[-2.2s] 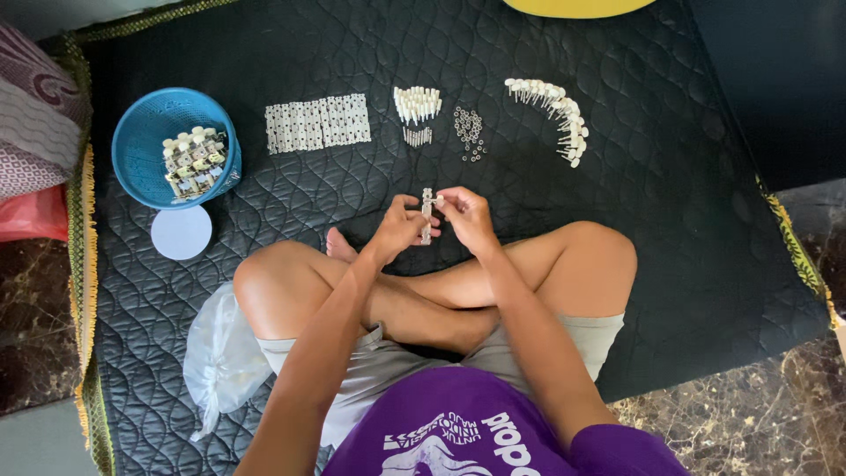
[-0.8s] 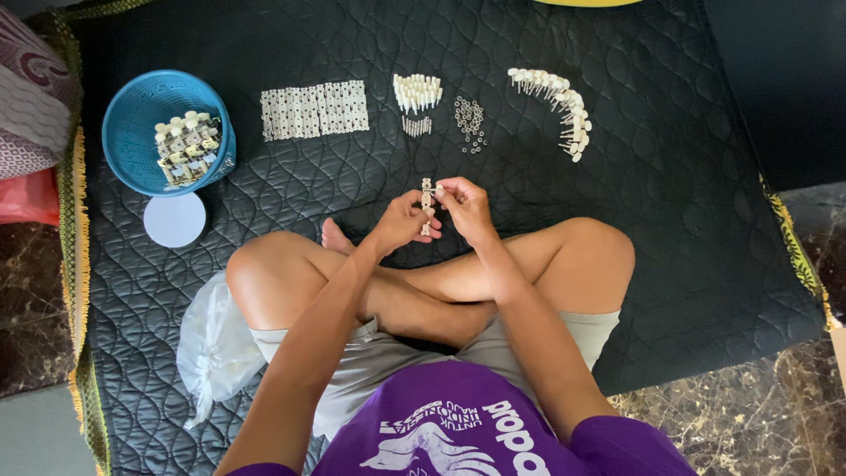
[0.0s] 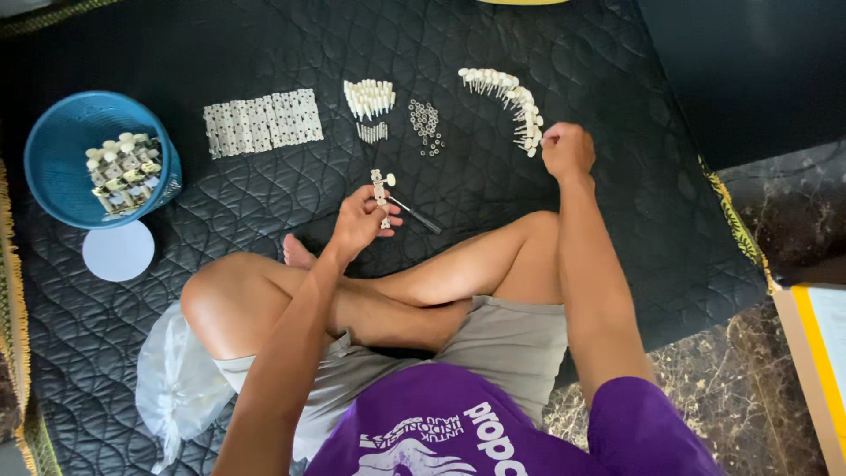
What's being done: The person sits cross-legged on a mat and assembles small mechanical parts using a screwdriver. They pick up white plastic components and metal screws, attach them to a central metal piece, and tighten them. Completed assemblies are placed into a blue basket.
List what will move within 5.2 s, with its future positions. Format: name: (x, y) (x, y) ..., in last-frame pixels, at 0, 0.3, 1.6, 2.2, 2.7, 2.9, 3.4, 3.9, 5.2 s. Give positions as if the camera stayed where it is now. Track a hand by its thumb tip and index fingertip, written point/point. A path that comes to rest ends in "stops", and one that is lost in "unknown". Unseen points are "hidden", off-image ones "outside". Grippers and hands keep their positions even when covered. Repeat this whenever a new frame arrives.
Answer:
white-knobbed tuning key: (531, 152) (534, 149) (396, 197) (392, 201) stops
left hand: (387, 207)/(388, 195) (388, 203)/(389, 191) (376, 203)/(378, 191) (382, 212)/(390, 198) (384, 216)/(392, 200) (384, 215)/(389, 200) (373, 200)/(387, 201) stops
right hand: (548, 138)/(542, 132) (540, 146)/(538, 144) (403, 196)/(395, 185) (388, 203)/(383, 196) (388, 206)/(383, 202) (387, 205)/(381, 202) (384, 206)/(378, 206) (390, 203)/(386, 200) (389, 203)/(385, 199)

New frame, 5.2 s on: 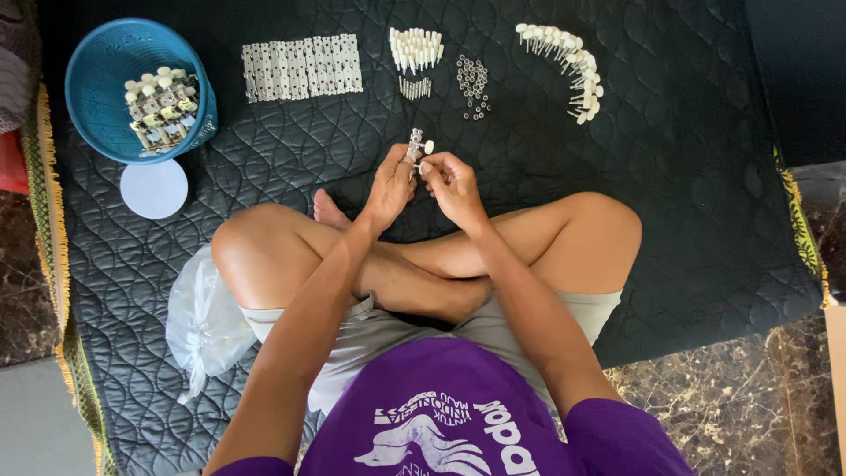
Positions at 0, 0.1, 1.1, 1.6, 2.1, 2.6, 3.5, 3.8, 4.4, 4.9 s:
metal tuner mounting plate: (412, 153) (413, 154) (392, 132) (392, 125) (414, 144) (426, 165) stops
white-knobbed tuning key: (428, 147) (429, 149) (407, 117) (401, 101) (429, 123) (439, 146) (440, 157) stops
white-knobbed tuning key: (424, 168) (423, 169) (408, 139) (406, 125) (429, 145) (436, 169) stops
small metal post: hidden hidden (428, 85) (428, 91) (427, 164) hidden hidden hidden hidden hidden
left hand: (408, 158)/(423, 156) (408, 161)/(423, 159) (393, 145)/(401, 131) (395, 137)/(399, 121) (416, 154)/(421, 135) (426, 174)/(428, 152) (428, 188)/(428, 173) stops
right hand: (424, 167)/(421, 163) (426, 167)/(422, 164) (430, 102)/(432, 81) (427, 105)/(433, 94) (431, 150)/(432, 140) (432, 164)/(431, 155) (423, 176)/(421, 167) (423, 178)/(421, 169) (496, 107)/(497, 100) (490, 111)/(490, 107)

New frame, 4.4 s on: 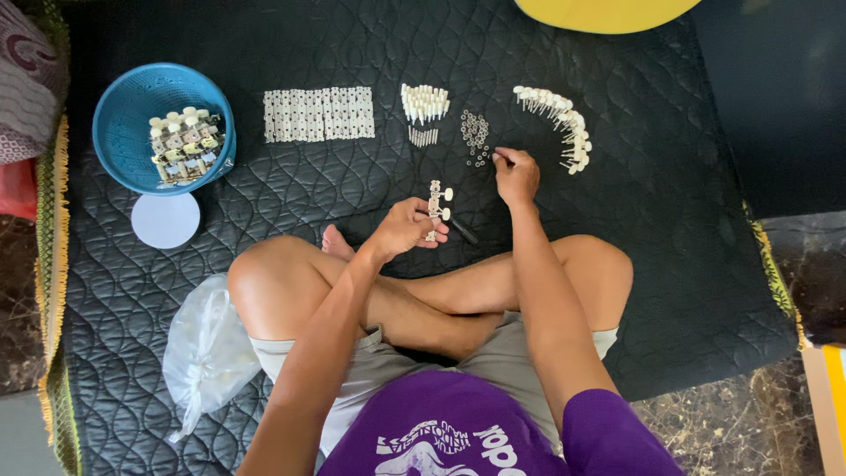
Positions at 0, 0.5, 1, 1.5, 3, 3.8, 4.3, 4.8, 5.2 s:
metal tuner mounting plate: (434, 210) (433, 210) (429, 200) (430, 197) (430, 200) (427, 200) (416, 190) stops
white-knobbed tuning key: (448, 194) (448, 196) (443, 183) (443, 181) (445, 183) (439, 181) (425, 170) stops
white-knobbed tuning key: (446, 214) (445, 214) (441, 203) hidden hidden (440, 199) (428, 189) stops
black-handled screwdriver: (457, 225) (457, 225) (457, 225) hidden hidden hidden (450, 218) (463, 176) (449, 205)
small metal nut: hidden (488, 159) (469, 168) (428, 200) (431, 199) hidden hidden hidden hidden
left hand: (439, 220)/(435, 210) (439, 222)/(434, 210) (434, 211)/(429, 198) (427, 215)/(429, 198) (429, 215)/(430, 203) (434, 212)/(430, 202) (425, 198)/(421, 191) stops
right hand: (496, 156)/(497, 150) (491, 159)/(491, 155) (470, 170)/(468, 164) (432, 201)/(426, 198) (433, 201)/(433, 197) (440, 197)/(438, 190) (444, 224)/(453, 208) (470, 192)/(467, 172) (450, 215)/(446, 201)

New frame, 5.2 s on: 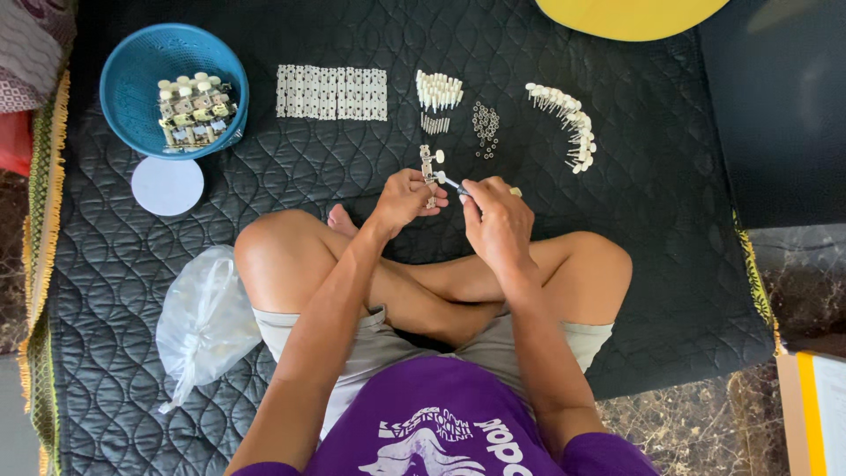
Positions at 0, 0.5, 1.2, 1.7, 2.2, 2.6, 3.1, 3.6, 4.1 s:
right hand: (466, 199)/(463, 186) (462, 201)/(460, 187) (465, 204)/(460, 189) (468, 200)/(456, 193) (455, 208)/(468, 191) (465, 202)/(467, 196) (462, 202)/(463, 197) (466, 202)/(472, 203) (468, 200)/(471, 194)

